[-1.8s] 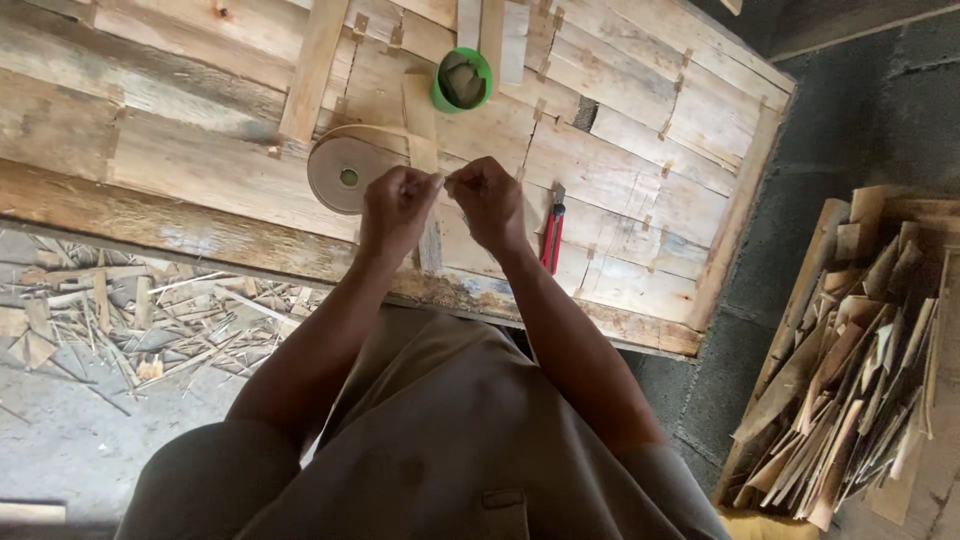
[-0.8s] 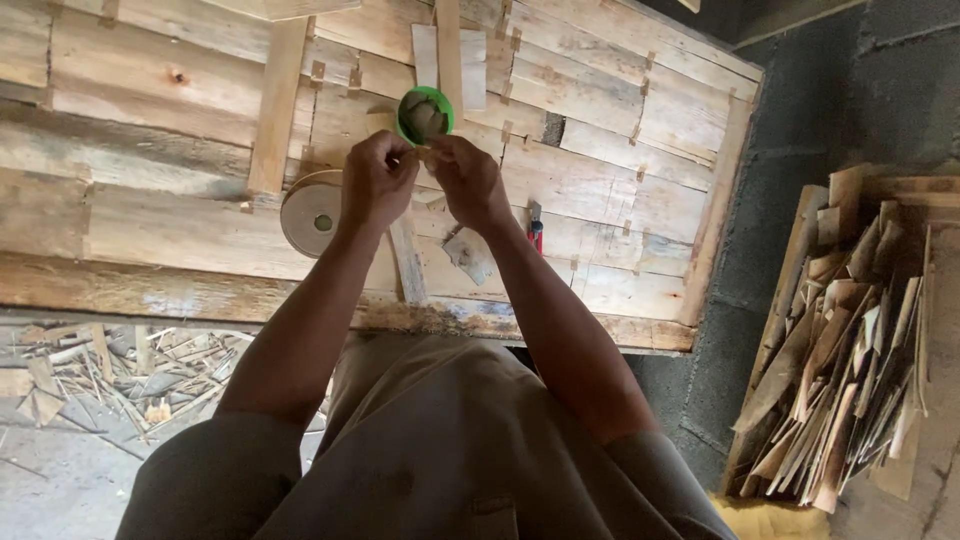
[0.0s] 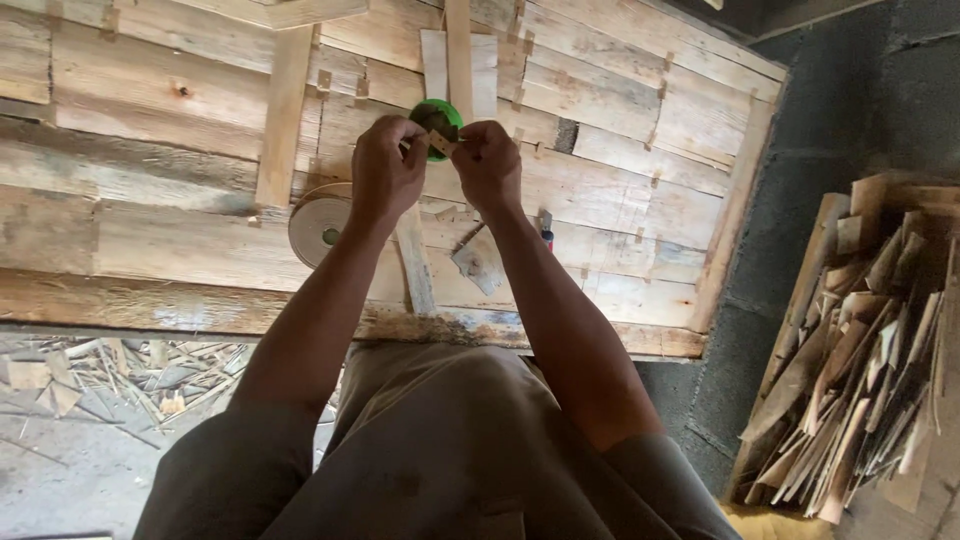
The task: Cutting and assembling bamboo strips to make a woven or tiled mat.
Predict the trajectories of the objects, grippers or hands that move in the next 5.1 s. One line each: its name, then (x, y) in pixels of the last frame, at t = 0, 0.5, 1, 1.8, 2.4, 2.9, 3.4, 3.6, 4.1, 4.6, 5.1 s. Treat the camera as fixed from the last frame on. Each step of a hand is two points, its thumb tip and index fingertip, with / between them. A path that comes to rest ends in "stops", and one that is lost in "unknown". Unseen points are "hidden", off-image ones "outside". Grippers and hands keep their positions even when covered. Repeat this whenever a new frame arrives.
short piece of brown paper tape: (439, 143) (422, 129) (423, 139) (425, 123) (425, 121) (450, 149) (606, 250) (653, 278) (729, 337) (750, 313) (744, 265)
left hand: (422, 137)/(419, 135) (428, 135)/(377, 106) (423, 130)/(376, 112) (418, 130)/(399, 97) (413, 129)/(397, 100) (420, 154)/(403, 125) (527, 243)/(538, 210) (577, 290)/(585, 246) (609, 336)/(625, 326) (636, 325)/(658, 290) (633, 321)/(653, 283)
right hand: (453, 148)/(461, 136) (428, 137)/(455, 132) (444, 148)/(471, 143) (452, 133)/(462, 106) (425, 131)/(447, 122) (465, 138)/(466, 129) (534, 251)/(535, 248) (577, 280)/(579, 278) (673, 342)/(674, 343) (683, 312)/(683, 315) (677, 263)/(679, 266)

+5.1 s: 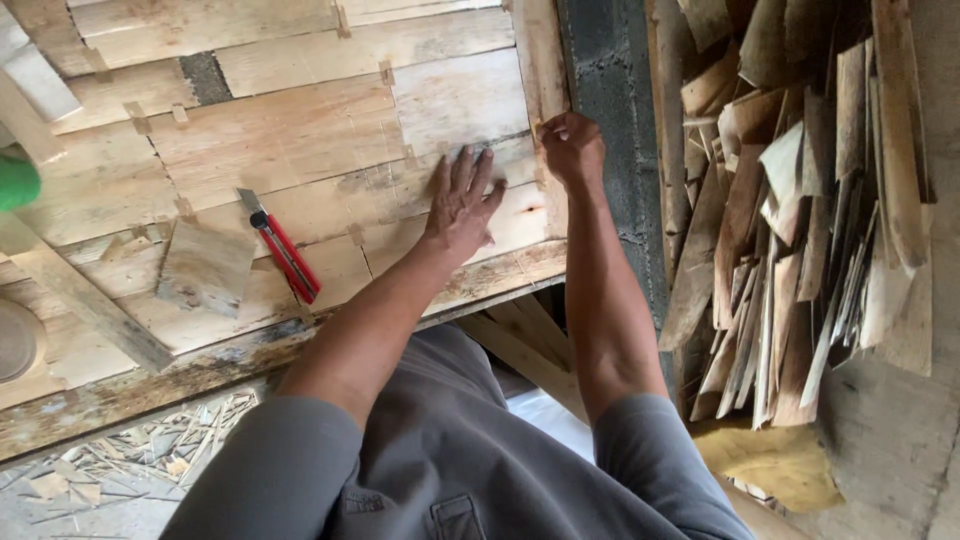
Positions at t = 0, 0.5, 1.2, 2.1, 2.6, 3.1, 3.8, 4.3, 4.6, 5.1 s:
short piece of brown paper tape: (540, 131) (530, 122) (533, 126) (534, 133) (533, 134) (510, 115) stops
left hand: (491, 246)/(503, 181) (489, 243)/(504, 178) (489, 241)/(503, 176) (490, 239)/(505, 172) (490, 239)/(505, 175) (483, 205)/(503, 168) (296, 330)/(289, 328) (172, 382)/(171, 375) (117, 380)/(123, 383) (73, 270)/(76, 262)
right hand: (540, 129)/(547, 129) (534, 124)/(543, 124) (535, 117)/(553, 132) (524, 123)/(571, 123) (528, 141)/(554, 127) (573, 154)/(577, 149) (313, 243)/(294, 223) (203, 242)/(150, 223) (169, 254)/(146, 242) (115, 256)/(106, 244)

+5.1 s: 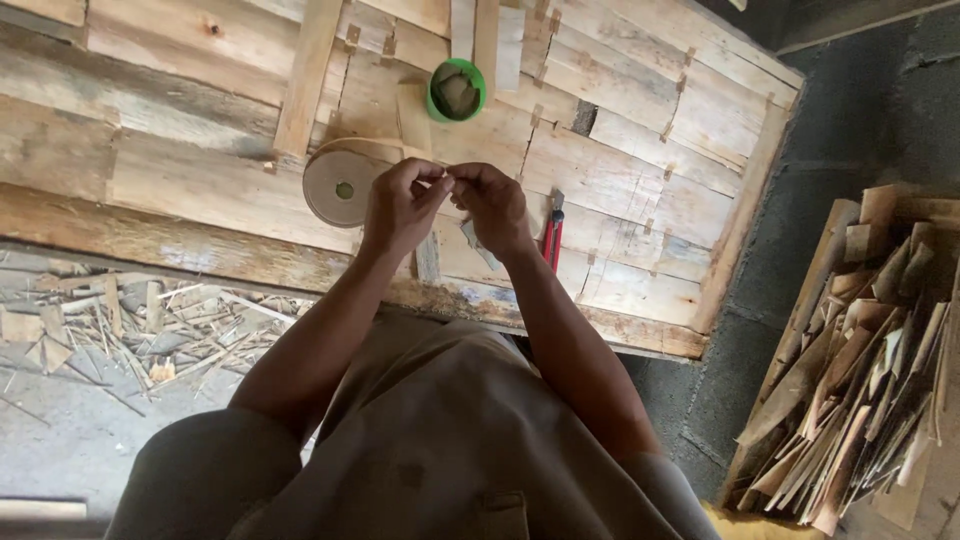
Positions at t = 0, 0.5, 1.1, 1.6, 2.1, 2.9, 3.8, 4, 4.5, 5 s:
short piece of brown paper tape: (447, 174) (454, 133) (457, 114) (463, 119) (475, 121) (455, 110) (457, 127) (482, 166) (557, 239) (693, 251)
left hand: (446, 178)/(437, 172) (448, 126)/(441, 132) (456, 113)/(423, 97) (459, 111)/(424, 96) (447, 95)/(423, 85) (442, 105)/(420, 76) (445, 116)/(433, 88) (475, 160)/(472, 129) (553, 245)/(561, 214) (586, 289)/(579, 265)
right hand: (456, 185)/(452, 173) (464, 138)/(464, 137) (466, 114)/(491, 100) (470, 121)/(496, 109) (488, 124)/(513, 113) (498, 136)/(494, 97) (485, 158)/(474, 106) (491, 175)/(490, 152) (558, 246)/(558, 237) (697, 254)/(707, 245)

